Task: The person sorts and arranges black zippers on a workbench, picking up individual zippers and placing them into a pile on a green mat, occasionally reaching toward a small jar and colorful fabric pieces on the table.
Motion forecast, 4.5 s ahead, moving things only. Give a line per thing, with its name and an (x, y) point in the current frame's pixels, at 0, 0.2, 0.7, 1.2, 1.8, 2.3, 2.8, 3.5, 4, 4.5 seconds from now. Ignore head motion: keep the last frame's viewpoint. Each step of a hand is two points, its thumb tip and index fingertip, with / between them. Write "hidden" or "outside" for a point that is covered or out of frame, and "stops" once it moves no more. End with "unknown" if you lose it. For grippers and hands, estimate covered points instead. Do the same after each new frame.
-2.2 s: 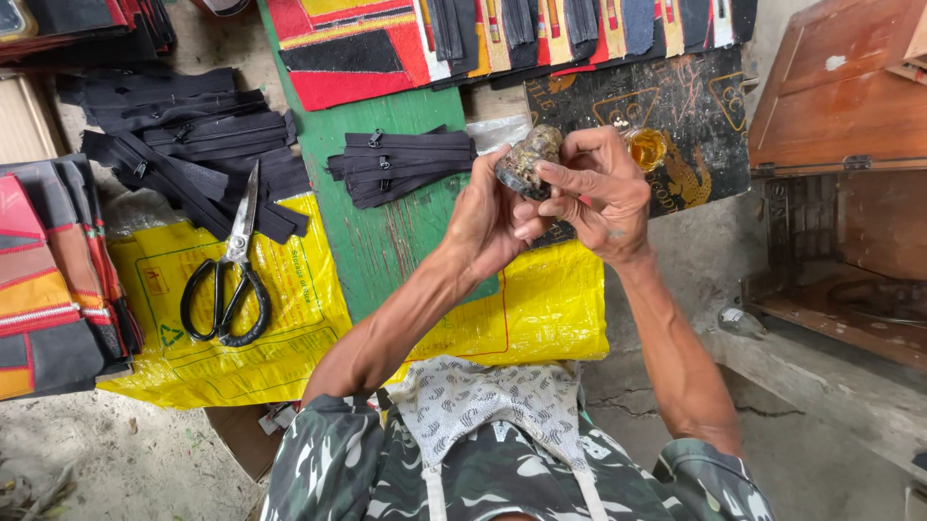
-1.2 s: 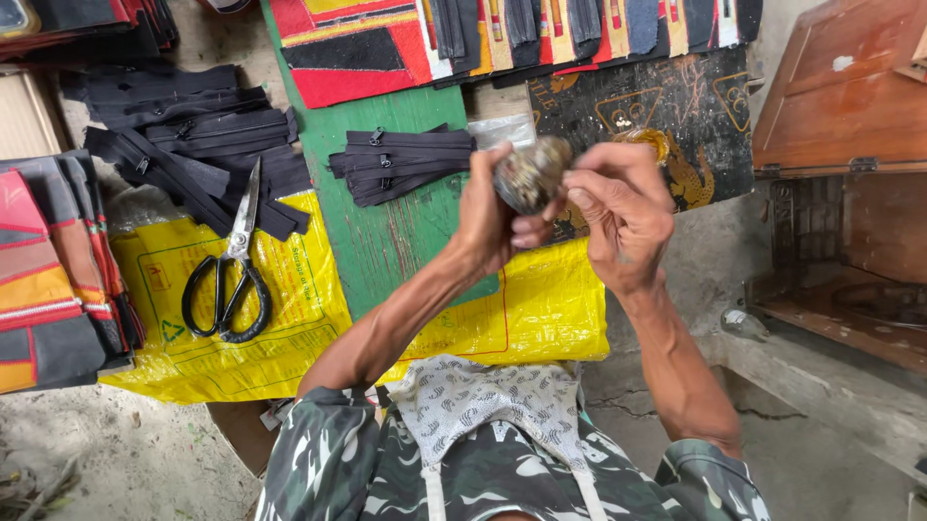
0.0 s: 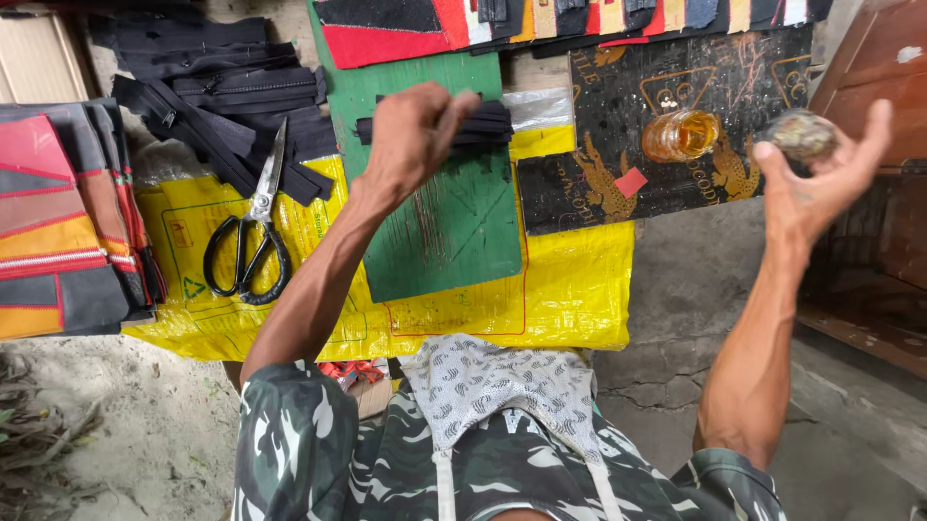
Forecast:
mottled stone-like lump: (800, 137) (768, 114) (751, 152) stops
black zipper: hidden hidden (467, 102) (686, 247) (694, 244) (677, 244) (637, 252) (609, 262) (602, 265) (562, 178)
left hand: (455, 107)/(438, 113) (471, 115)/(480, 86) (475, 107)/(473, 85) (664, 254)/(660, 233) (655, 237)/(636, 249) (648, 232)/(630, 242) (586, 255)/(584, 240) (569, 262)/(570, 243) (560, 267)/(558, 246) (572, 242)/(575, 214)
right hand: (760, 157)/(880, 103) (727, 143)/(841, 78) (784, 184)/(889, 151) (675, 250)/(714, 214) (719, 261)/(751, 242) (685, 253)/(711, 229) (657, 258)/(684, 240) (601, 258)/(653, 249) (570, 265)/(638, 250) (636, 257)/(674, 241)

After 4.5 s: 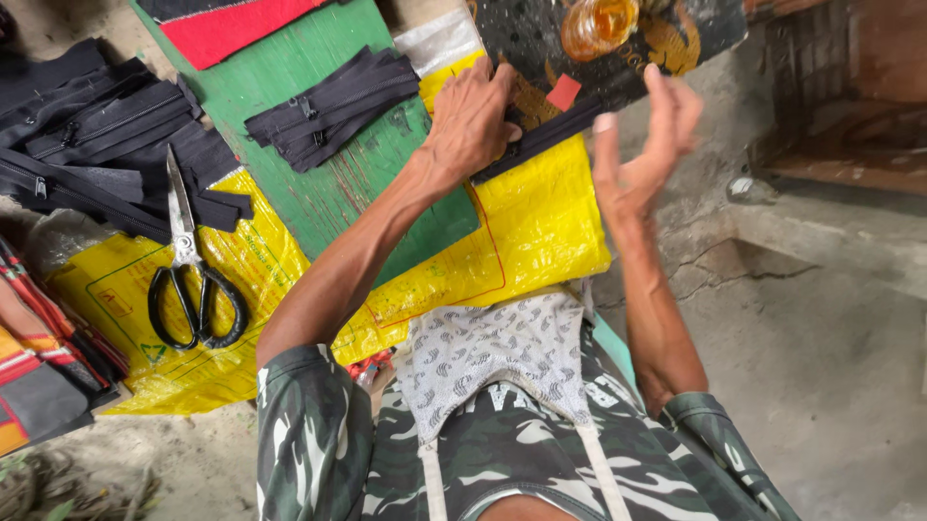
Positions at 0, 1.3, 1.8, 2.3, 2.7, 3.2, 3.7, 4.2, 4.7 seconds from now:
left hand: (513, 135)/(503, 91) (447, 96)/(442, 44) (418, 46)/outside (421, 36)/outside (425, 26)/outside (419, 7)/outside outside outside outside
right hand: (603, 120)/(654, 72) (598, 49)/(554, 39) (542, 128)/(541, 24) (546, 115)/(536, 9) (525, 108)/(494, 16) (469, 114)/(420, 29) (447, 118)/(373, 4) (439, 83)/outside outside

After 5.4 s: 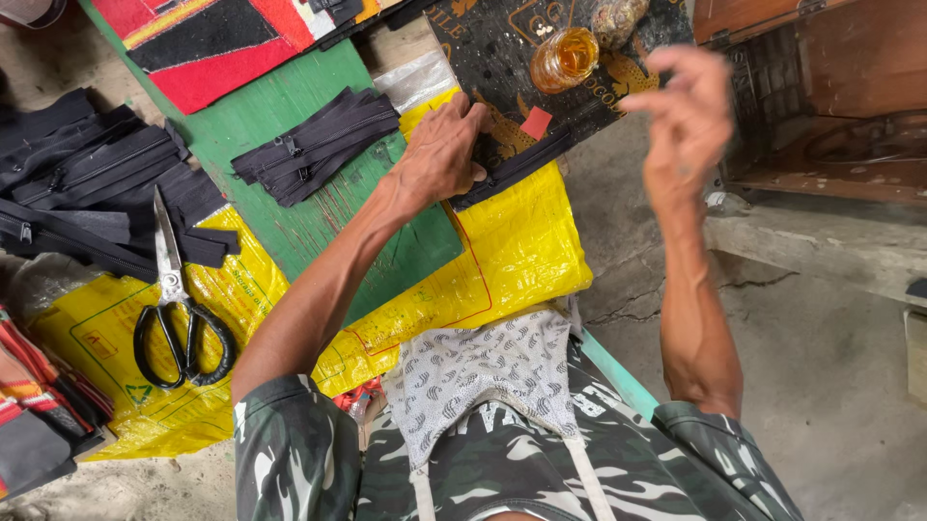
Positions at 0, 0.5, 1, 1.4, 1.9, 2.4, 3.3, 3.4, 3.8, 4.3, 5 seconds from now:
black zipper: (514, 168) (514, 168) (514, 168) (514, 168) (514, 168) (514, 168) (521, 194) (515, 201) (529, 183) (528, 176) (541, 170)
left hand: (480, 178)/(481, 129) (492, 188)/(495, 137) (501, 195)/(505, 148) (495, 210)/(504, 165) (488, 217)/(491, 188) (488, 214)/(492, 189) (485, 235)/(483, 225) (485, 233)/(485, 222) (516, 232)/(514, 216) (487, 203)/(481, 187) (518, 212)/(507, 199)
right hand: (657, 109)/(627, 108) (595, 179)/(575, 148) (606, 188)/(584, 156) (600, 213)/(580, 180) (549, 248)/(521, 221) (525, 258)/(499, 235) (547, 224)/(540, 190) (544, 211)/(538, 179) (536, 218)/(516, 175) (564, 178)/(602, 133) (579, 166)/(611, 121)

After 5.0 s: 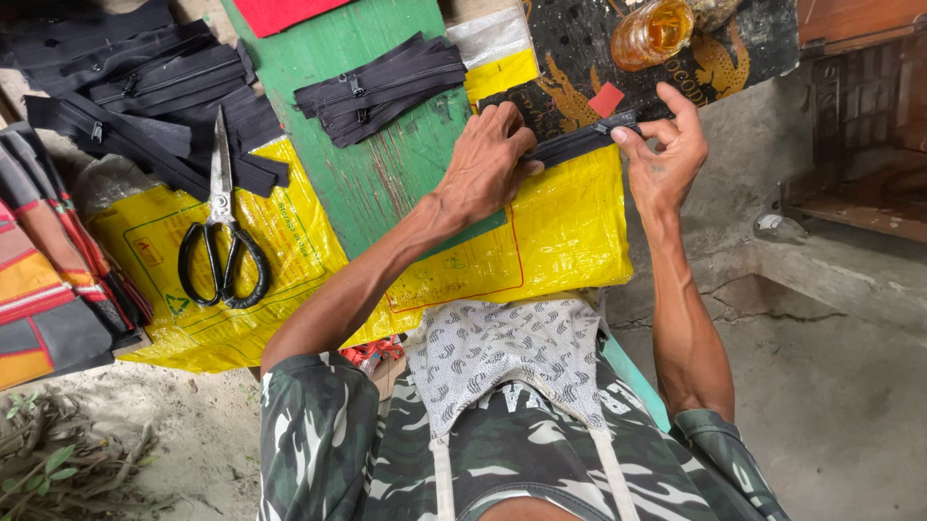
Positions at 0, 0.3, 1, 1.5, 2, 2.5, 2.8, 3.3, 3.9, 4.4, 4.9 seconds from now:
black zipper: (575, 142) (577, 138) (577, 132) (577, 125) (589, 89) (589, 89) (589, 89) (589, 89) (582, 51) outside outside
left hand: (536, 168)/(526, 152) (533, 161)/(524, 149) (525, 155)/(584, 134) (515, 154)/(574, 126) (418, 93)/(464, 40) unknown
right hand: (614, 130)/(659, 84) (614, 123)/(661, 75) (634, 107)/(682, 49) (634, 107)/(681, 46) (557, 129)/(647, 74) (563, 69)/outside outside outside outside outside outside

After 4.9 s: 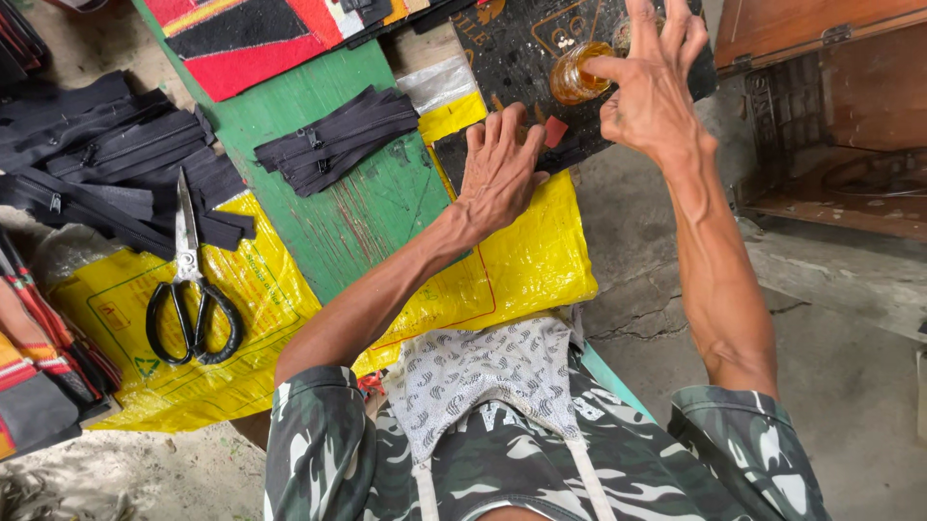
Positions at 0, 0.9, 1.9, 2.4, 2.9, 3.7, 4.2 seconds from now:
left hand: (543, 179)/(540, 132) (508, 179)/(539, 159) (516, 168)/(546, 151) (522, 161)/(553, 140) (522, 159)/(553, 138) (472, 141)/(490, 111) (463, 182)/(482, 138)
right hand: (620, 107)/(592, 75) (693, 150)/(688, 139) (711, 158)/(759, 86) (582, 212)/(582, 152) (579, 204)/(576, 148) (533, 222)/(513, 184) (512, 238)/(481, 195)

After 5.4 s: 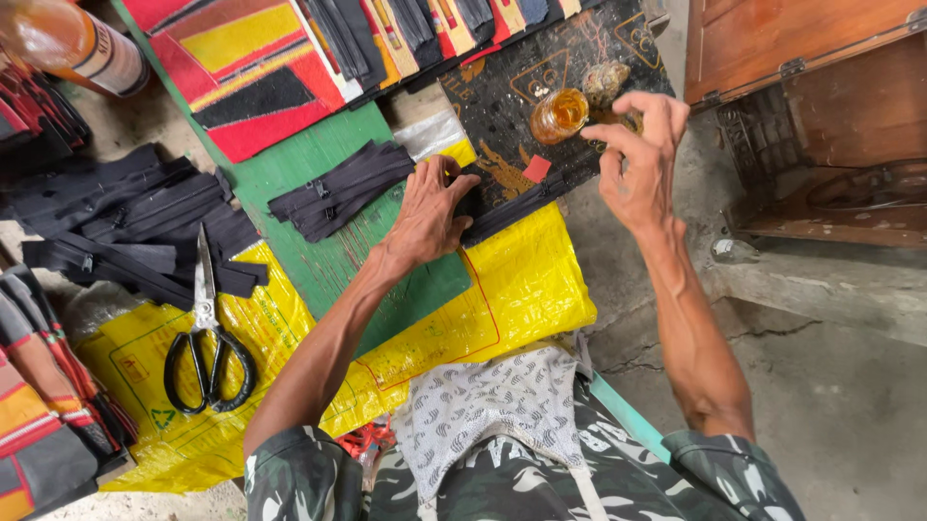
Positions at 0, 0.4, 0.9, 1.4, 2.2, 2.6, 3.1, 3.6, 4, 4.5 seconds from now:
left hand: (465, 228)/(477, 178) (465, 223)/(477, 175) (460, 231)/(473, 182) (463, 231)/(474, 182) (464, 234)/(475, 186) (465, 234)/(477, 184) (463, 231)/(475, 182) (463, 226)/(474, 177) (464, 224)/(472, 181) (444, 222)/(459, 174)
right hand: (616, 148)/(590, 134) (606, 128)/(578, 124) (580, 212)/(562, 190) (586, 214)/(571, 188) (578, 237)/(558, 202) (574, 241)/(557, 204) (603, 198)/(576, 183) (613, 128)/(578, 123) (569, 199)/(556, 187) (528, 267)/(506, 212)

